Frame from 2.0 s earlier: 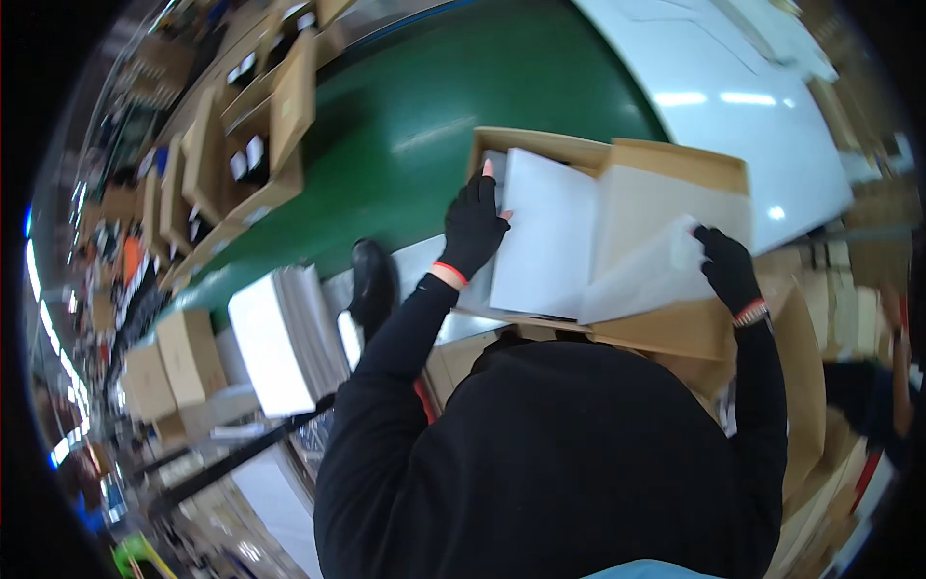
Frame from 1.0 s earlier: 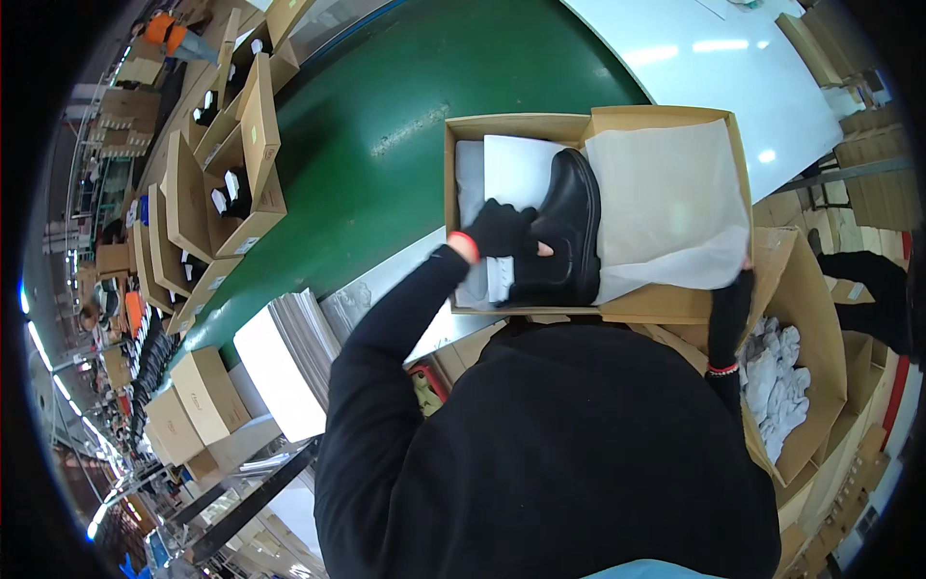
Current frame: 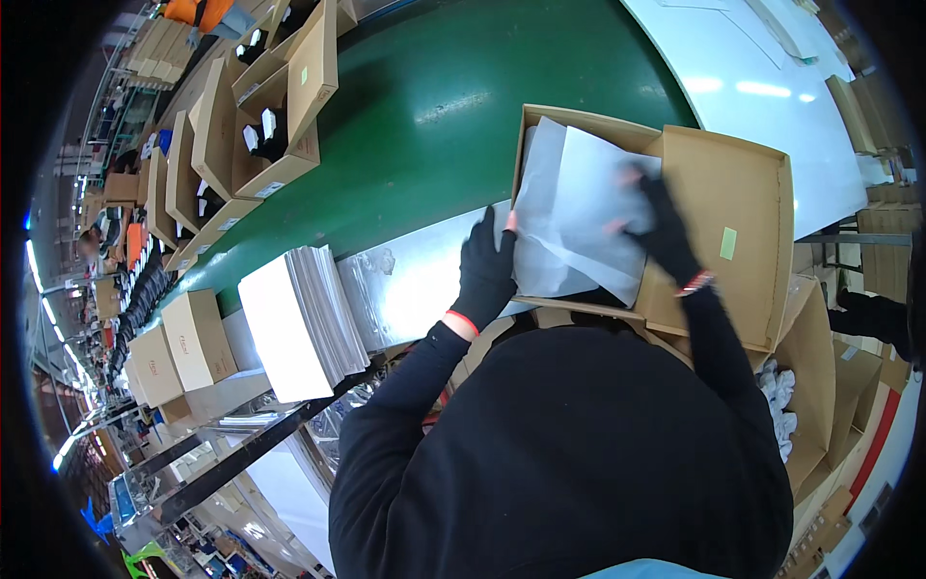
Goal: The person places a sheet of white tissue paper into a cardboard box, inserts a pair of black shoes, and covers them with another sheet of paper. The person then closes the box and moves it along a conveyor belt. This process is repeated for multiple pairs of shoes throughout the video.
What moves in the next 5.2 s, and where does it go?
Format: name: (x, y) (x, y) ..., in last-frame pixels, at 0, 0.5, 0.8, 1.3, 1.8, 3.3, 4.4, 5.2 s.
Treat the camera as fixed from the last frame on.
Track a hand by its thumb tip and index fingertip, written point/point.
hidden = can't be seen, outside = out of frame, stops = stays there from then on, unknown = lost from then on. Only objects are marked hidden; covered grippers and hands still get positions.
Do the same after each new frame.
brown cardboard shoebox: (648, 224) (690, 196) (700, 197) (688, 196) (724, 199) (790, 137) (785, 129) (785, 129)
translucent white tissue paper: (582, 210) (678, 195) hidden hidden hidden hidden hidden hidden
brown cardboard shoebox: (304, 20) (304, 20) (304, 20) (304, 20) (304, 20) outside outside (563, 9)
left hand: (516, 275)/(511, 213) (610, 273)/(605, 227) (548, 267)/(540, 236) (588, 247)/(582, 228) (692, 224)/(684, 205) outside (550, 15)/(551, 5) (464, 228)/(457, 216)
right hand: (636, 227)/(653, 185) (774, 210)/(786, 175) (660, 236)/(685, 189) (740, 196)/(760, 190) (755, 214)/(783, 212) (794, 164)/(811, 146) (701, 115)/(707, 97) (577, 52)/(564, 45)

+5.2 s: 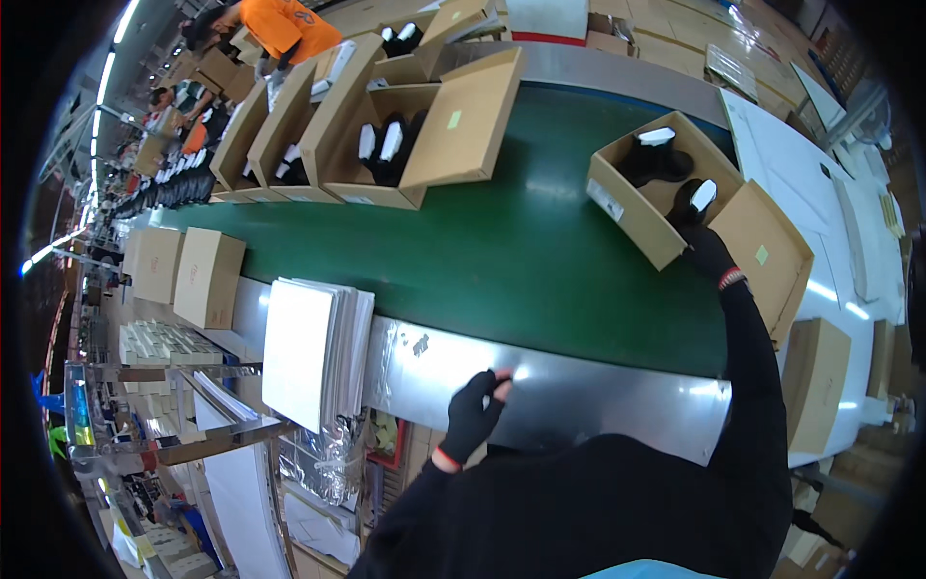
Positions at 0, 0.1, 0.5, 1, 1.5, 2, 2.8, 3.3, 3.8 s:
brown cardboard shoebox: (697, 210) (690, 259) (667, 398) (649, 395) (629, 394) (608, 390) (606, 421) stops
black ankle boot: (692, 206) (692, 206) (692, 206) (636, 360) (453, 371) (435, 395) stops
black ankle boot: (654, 159) (654, 159) (616, 308) (615, 324) (414, 340) (392, 376) stops
translucent white tissue paper: hidden hidden hidden hidden (238, 541) (233, 533) (230, 524) (479, 412) (638, 350)
left hand: (509, 385)/(509, 370) (529, 369)/(526, 344) (601, 352)/(630, 319) (627, 379)/(637, 333) (423, 412)/(398, 369) (240, 458)/(248, 454) (258, 419)/(259, 405) (449, 420)/(447, 368) (458, 301)/(440, 257)
right hand: (683, 249)/(676, 234) (688, 309)/(680, 292) (589, 442)/(586, 419) (581, 436)/(574, 408) (582, 446)/(578, 415) (568, 433)/(561, 404) (541, 403)/(514, 403) (711, 397)/(711, 376) (776, 418)/(779, 414)

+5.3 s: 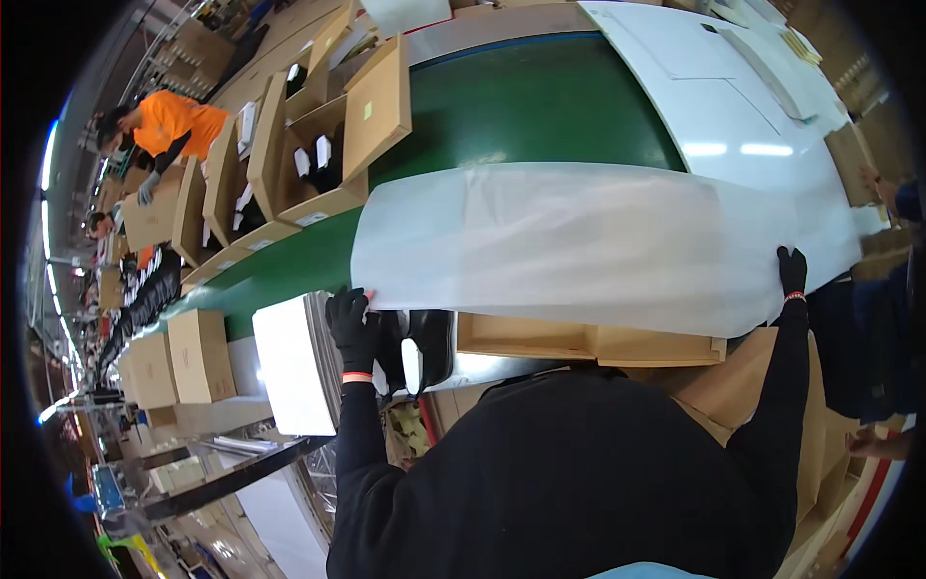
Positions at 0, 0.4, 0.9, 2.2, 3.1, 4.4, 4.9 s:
black ankle boot: (427, 347) (427, 347) (427, 347) (427, 347) (427, 347) (391, 362) (587, 269)
translucent white tissue paper: (593, 246) (567, 259) (592, 263) (573, 264) (604, 279) (648, 279) (648, 279)
left hand: (364, 316)/(366, 292) (354, 301)/(358, 309) (400, 303)/(384, 293) (506, 342)/(495, 322) (515, 339)/(506, 327) (326, 352)/(340, 336) (525, 327)/(517, 291)
right hand: (776, 244)/(789, 247) (778, 244)/(783, 244) (792, 290)/(801, 284) (525, 192)/(521, 162) (593, 275)/(584, 237) (463, 351)/(434, 285) (601, 247)/(587, 257)

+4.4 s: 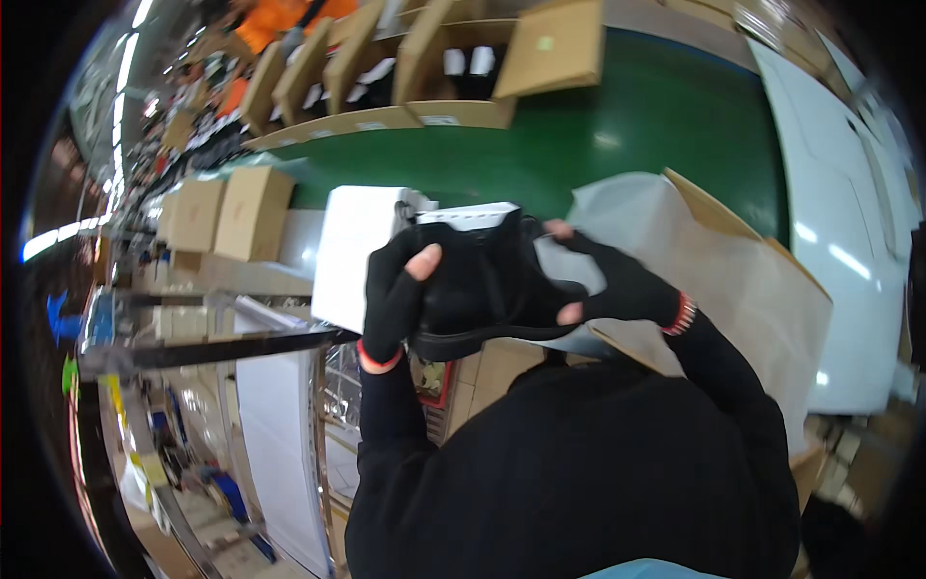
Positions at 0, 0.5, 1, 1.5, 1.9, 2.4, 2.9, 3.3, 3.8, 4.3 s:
black ankle boot: (492, 287) (683, 286) (668, 260) (674, 264) (674, 264) (674, 264) (674, 264) (674, 264) (673, 260) (660, 256)
crumpled white paper wad: hidden hidden hidden hidden (736, 521) (772, 540) (733, 427) (671, 345) (653, 328) (632, 333)
left hand: (436, 247)/(453, 237) (610, 312)/(618, 274) (610, 331)/(618, 290) (612, 299)/(620, 264) (685, 401)/(705, 377) (720, 460)/(749, 422) (705, 461)/(751, 449) (681, 326)/(683, 295) (632, 334)/(656, 303) (616, 311)/(625, 295)
right hand: (573, 307)/(568, 231) (703, 273)/(684, 276) (679, 255)/(670, 257) (804, 492)/(810, 486) (701, 518)/(722, 506) (787, 548)/(804, 544) (742, 401)/(747, 384) (687, 339)/(695, 314) (692, 293)/(708, 256) (686, 287)/(693, 253)

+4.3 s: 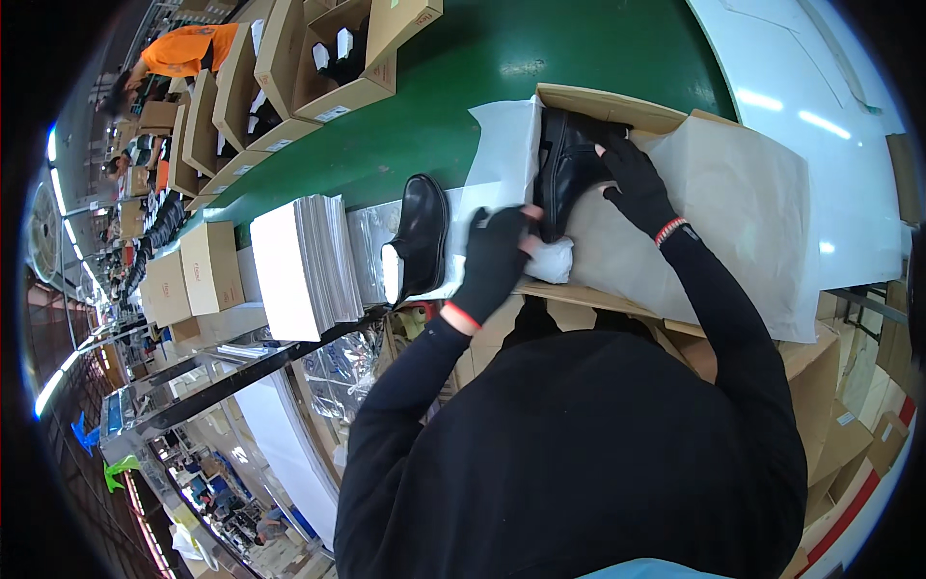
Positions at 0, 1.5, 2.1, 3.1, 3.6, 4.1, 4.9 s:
black ankle boot: (417, 239) (417, 239) (417, 239) (408, 244) (578, 227) (628, 269) (628, 269)
stiff white paper sheet: (285, 272) (296, 274) (310, 227) (559, 142) stops
crumpled white paper wad: hidden hidden hidden hidden hidden (775, 406) (821, 390)
left hand: (524, 241)/(526, 221) (283, 260)/(260, 271) (260, 249)/(256, 235) (421, 264)/(404, 228) (557, 235)/(546, 186) (606, 192)/(607, 162) (674, 230)/(673, 189)
right hand: (608, 187)/(598, 148) (572, 311)/(560, 289) (587, 262)/(591, 194) (654, 318)/(691, 239) (664, 323)/(706, 252) (781, 396)/(790, 395) (819, 402)/(815, 394)

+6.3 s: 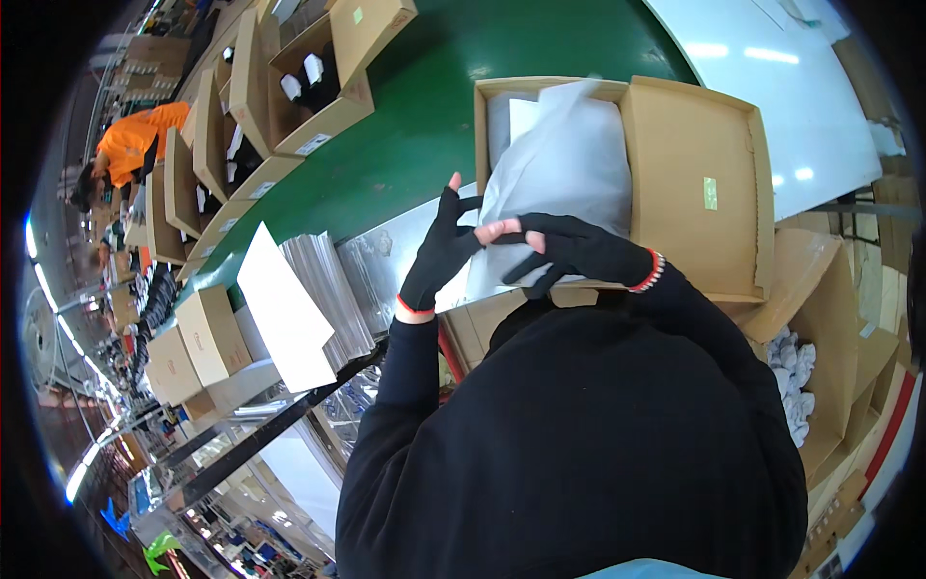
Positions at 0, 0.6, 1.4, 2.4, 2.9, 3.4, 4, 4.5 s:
brown cardboard shoebox: (622, 188) (622, 188) (622, 184) (758, 97) (764, 112) (771, 116) (788, 104) (751, 67)
brown cardboard shoebox: (326, 69) (326, 69) (326, 69) (326, 69) (326, 69) (326, 69) (342, 57) (467, 70)
left hand: (487, 220)/(459, 173) (470, 230)/(471, 214) (495, 209)/(481, 185) (483, 211)/(465, 192) (480, 188)/(478, 177) (478, 176)/(477, 163) (330, 122)/(322, 106) (488, 153)/(488, 146)
right hand: (544, 233)/(513, 220) (516, 179)/(500, 151) (764, 188)/(763, 179) (732, 113)/(741, 71) (760, 178)/(771, 125) (747, 117)/(756, 83) (723, 95)/(734, 61) (537, 181)/(526, 154)

